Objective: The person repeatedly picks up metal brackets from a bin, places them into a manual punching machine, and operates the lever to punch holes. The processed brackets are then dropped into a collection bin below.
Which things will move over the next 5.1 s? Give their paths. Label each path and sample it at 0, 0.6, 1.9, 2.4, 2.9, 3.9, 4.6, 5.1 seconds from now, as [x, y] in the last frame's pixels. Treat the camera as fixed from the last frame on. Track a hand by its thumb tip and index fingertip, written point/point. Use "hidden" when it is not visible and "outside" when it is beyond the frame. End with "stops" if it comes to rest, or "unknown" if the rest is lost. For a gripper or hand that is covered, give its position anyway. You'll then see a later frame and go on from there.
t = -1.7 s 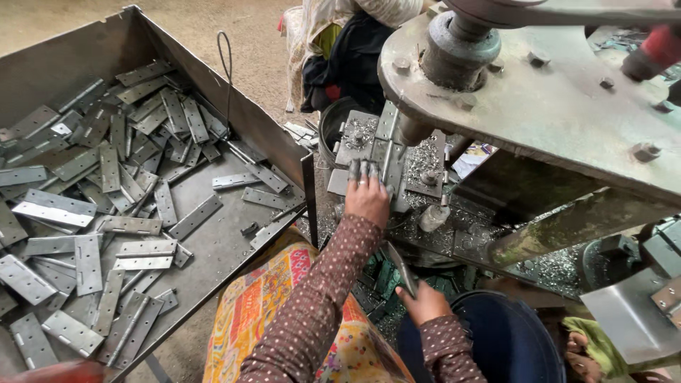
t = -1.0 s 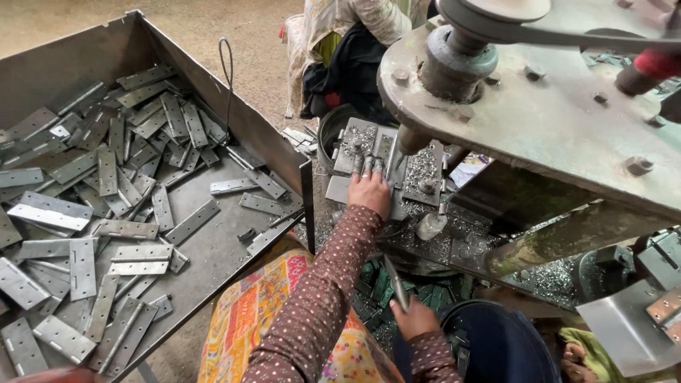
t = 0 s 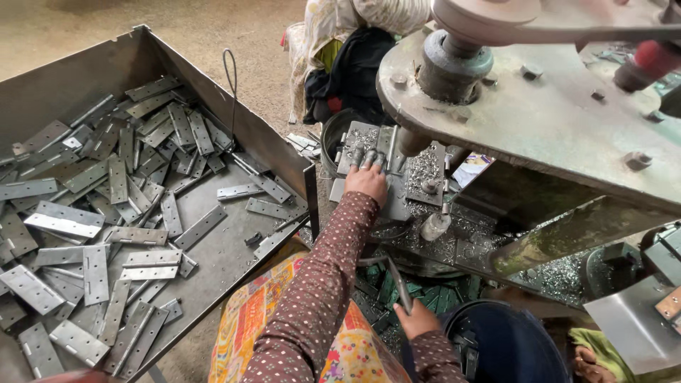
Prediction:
bent steel lever handle: [399, 283] [404, 273] [402, 281] [394, 276] [394, 273] [415, 260] [418, 258] [406, 273]
steel hinge: [389, 150] [402, 215] [389, 180] [389, 168] [390, 151] [390, 142] stops
steel hinge: [133, 339] [133, 339] [133, 339] [133, 339] [133, 339] [133, 339] [145, 307] [320, 180]
left hand: [383, 179]/[379, 180] [399, 222]/[394, 219] [385, 200]/[378, 195] [379, 196]/[376, 192] [390, 184]/[384, 181] [319, 226]/[316, 212] [162, 302]/[163, 303] [321, 202]/[320, 194]
right hand: [396, 299]/[408, 298] [400, 292]/[417, 298] [399, 300]/[412, 302] [390, 294]/[402, 293] [393, 293]/[405, 291] [410, 280]/[426, 281] [412, 279]/[432, 286] [401, 292]/[418, 298]

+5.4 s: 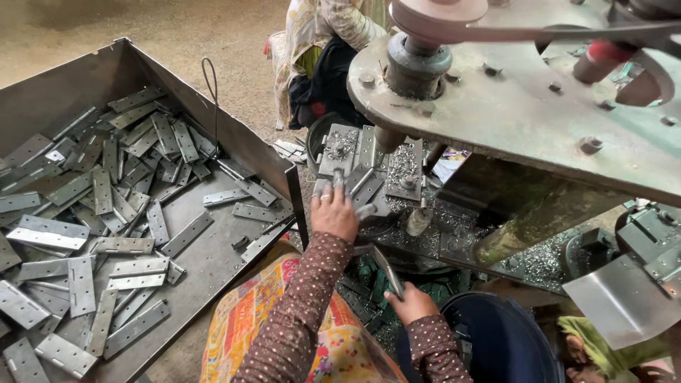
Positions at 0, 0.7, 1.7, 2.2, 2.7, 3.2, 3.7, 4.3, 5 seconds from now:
steel hinge: [360, 189] [365, 184] [364, 170] [369, 168] [370, 157] [372, 143] [373, 207] [360, 183] [373, 183]
left hand: [366, 209]/[348, 190] [362, 214]/[358, 205] [363, 195]/[359, 193] [365, 193]/[362, 190] [367, 199]/[364, 195] [368, 180]/[364, 179] [368, 235]/[366, 219] [374, 199]/[373, 177] [363, 206]/[360, 200]
right hand: [386, 293]/[402, 299] [375, 299]/[387, 296] [386, 293]/[400, 295] [389, 298]/[403, 300] [380, 299]/[392, 298] [382, 295]/[392, 295] [388, 290]/[406, 292] [393, 290]/[409, 295] [379, 297]/[392, 293]

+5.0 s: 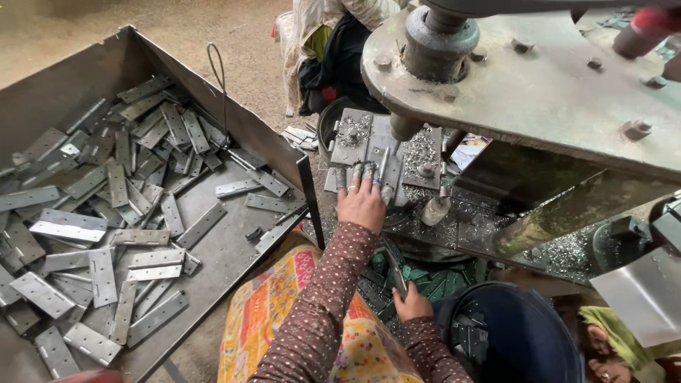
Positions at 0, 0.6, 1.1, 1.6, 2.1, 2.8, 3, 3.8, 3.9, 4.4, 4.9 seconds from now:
bent steel lever handle: [396, 271] [395, 265] [397, 272] [398, 261] [396, 273] [402, 266] [415, 252] [407, 259] [406, 259] [404, 264] [395, 271]
steel hinge: [384, 174] [382, 155] [383, 148] [382, 146] [383, 147] [376, 137] [376, 137] [376, 137] [376, 137] [385, 134] [386, 128]
steel hinge: [155, 265] [155, 265] [155, 265] [155, 265] [155, 265] [155, 265] [155, 265] [199, 221] [250, 201] [385, 182] [384, 175]
left hand: [374, 198]/[371, 191] [374, 183]/[370, 177] [379, 177]/[377, 175] [375, 184]/[374, 182] [376, 185]/[372, 180] [358, 196]/[356, 190] [253, 226]/[245, 217] [198, 228]/[203, 220] [246, 227]/[250, 211] [388, 206]/[377, 188] [373, 207]/[371, 202]
right hand: [390, 289]/[403, 285] [392, 285]/[407, 281] [396, 287]/[409, 296] [397, 286]/[416, 288] [391, 290]/[403, 287] [392, 290]/[407, 295] [410, 276]/[426, 280] [405, 278]/[422, 279] [404, 279]/[423, 280] [401, 284]/[421, 289] [391, 290]/[403, 287]

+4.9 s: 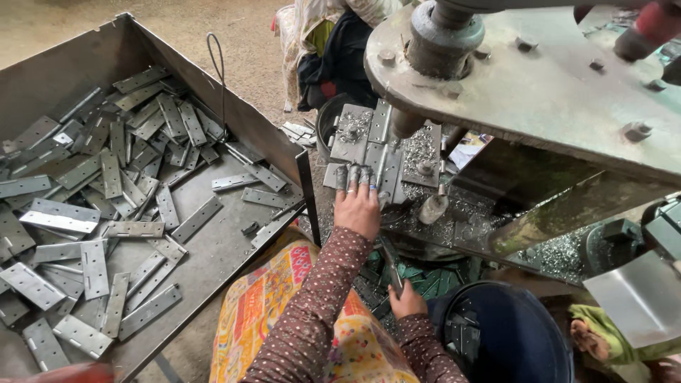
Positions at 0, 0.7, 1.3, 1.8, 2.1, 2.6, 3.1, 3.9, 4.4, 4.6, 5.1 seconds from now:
bent steel lever handle: [392, 268] [394, 268] [396, 266] [390, 266] [403, 264] [404, 259] [404, 257] [404, 267] [395, 269] [404, 262] [396, 275]
steel hinge: [381, 170] [383, 156] [388, 141] [386, 130] [387, 135] [399, 206] [372, 174] [387, 165] [385, 157] [389, 145] [387, 149]
left hand: [370, 203]/[368, 197] [378, 186]/[375, 183] [378, 185]/[377, 180] [378, 166]/[376, 163] [379, 172]/[377, 170] [385, 217]/[383, 214] [382, 196]/[360, 181] [377, 193]/[375, 186] [381, 192]/[378, 187] [381, 182]/[378, 178] [382, 183]/[378, 181]
right hand: [387, 287]/[399, 284] [392, 285]/[403, 284] [391, 284]/[402, 281] [391, 285]/[404, 283] [401, 286]/[415, 289] [400, 278]/[419, 283] [400, 279]/[418, 281] [404, 289]/[419, 292] [394, 286]/[407, 284] [403, 290]/[419, 297] [393, 288]/[405, 285]

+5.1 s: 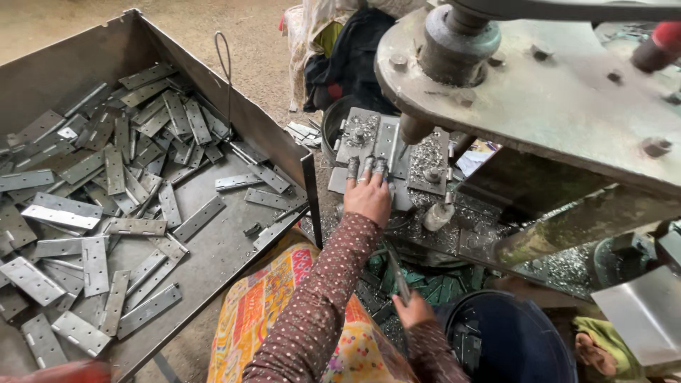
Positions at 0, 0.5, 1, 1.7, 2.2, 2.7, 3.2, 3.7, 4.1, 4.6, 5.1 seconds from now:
bent steel lever handle: [398, 277] [401, 270] [422, 255] [414, 257] [410, 262] [401, 276] [398, 273] [406, 273] [408, 273] [401, 272] [415, 266]
steel hinge: [393, 150] [396, 127] [396, 131] [396, 131] [397, 130] [396, 127] hidden hidden hidden hidden hidden
steel hinge: [115, 303] [115, 303] [115, 302] [253, 190] [399, 183] [398, 180] [397, 163] [400, 148] [401, 148] [402, 135] [416, 216]
steel hinge: [95, 265] [95, 265] [95, 265] [107, 258] [118, 261] stops
left hand: [387, 184]/[382, 182] [391, 169]/[388, 171] [146, 271]/[141, 272] [266, 193]/[253, 176] [393, 200]/[385, 197] [392, 204]/[385, 197] [386, 190]/[383, 183] [391, 176]/[389, 173] [386, 178]/[389, 169] [388, 166]/[386, 167] [397, 235]/[397, 223]
right hand: [394, 290]/[406, 287] [396, 284]/[409, 283] [414, 276]/[431, 284] [408, 274]/[426, 278] [409, 284]/[427, 290] [398, 293]/[413, 287] [394, 290]/[410, 284] [402, 291]/[418, 295] [406, 294]/[424, 292] [397, 290]/[409, 286] [411, 285]/[427, 293]

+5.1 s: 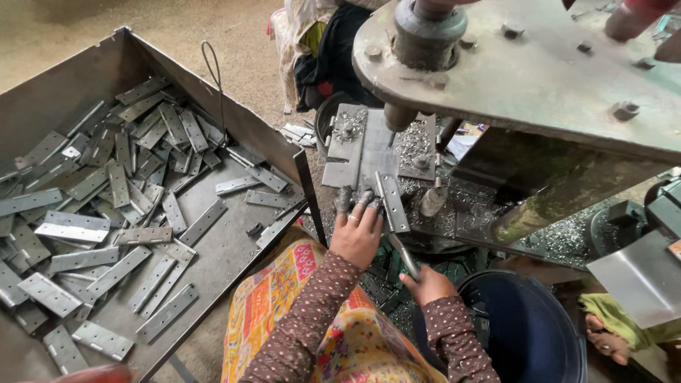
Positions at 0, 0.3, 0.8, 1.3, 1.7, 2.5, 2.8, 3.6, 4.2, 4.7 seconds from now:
bent steel lever handle: [404, 257] [406, 258] [402, 259] [395, 266] [398, 266] [393, 269] [403, 259] [421, 244] [424, 240] [418, 238]
steel hinge: [387, 203] [387, 164] [379, 180] [379, 167] [377, 154] [378, 144] [379, 136] [386, 122] stops
left hand: [378, 226]/[377, 214] [401, 165]/[392, 166] [381, 204]/[370, 195] [370, 194]/[367, 189] [373, 180]/[370, 173] [374, 179]/[373, 177] [376, 172]/[369, 172] [256, 229]/[254, 222] [169, 274]/[168, 272] [176, 274]/[170, 272]
right hand: [401, 276]/[418, 283] [403, 275]/[420, 281] [401, 279]/[418, 285] [393, 281]/[407, 278] [397, 281]/[410, 286] [391, 283]/[405, 282] [403, 281]/[419, 285] [417, 266]/[436, 269] [418, 262]/[439, 272] [416, 259]/[438, 270]

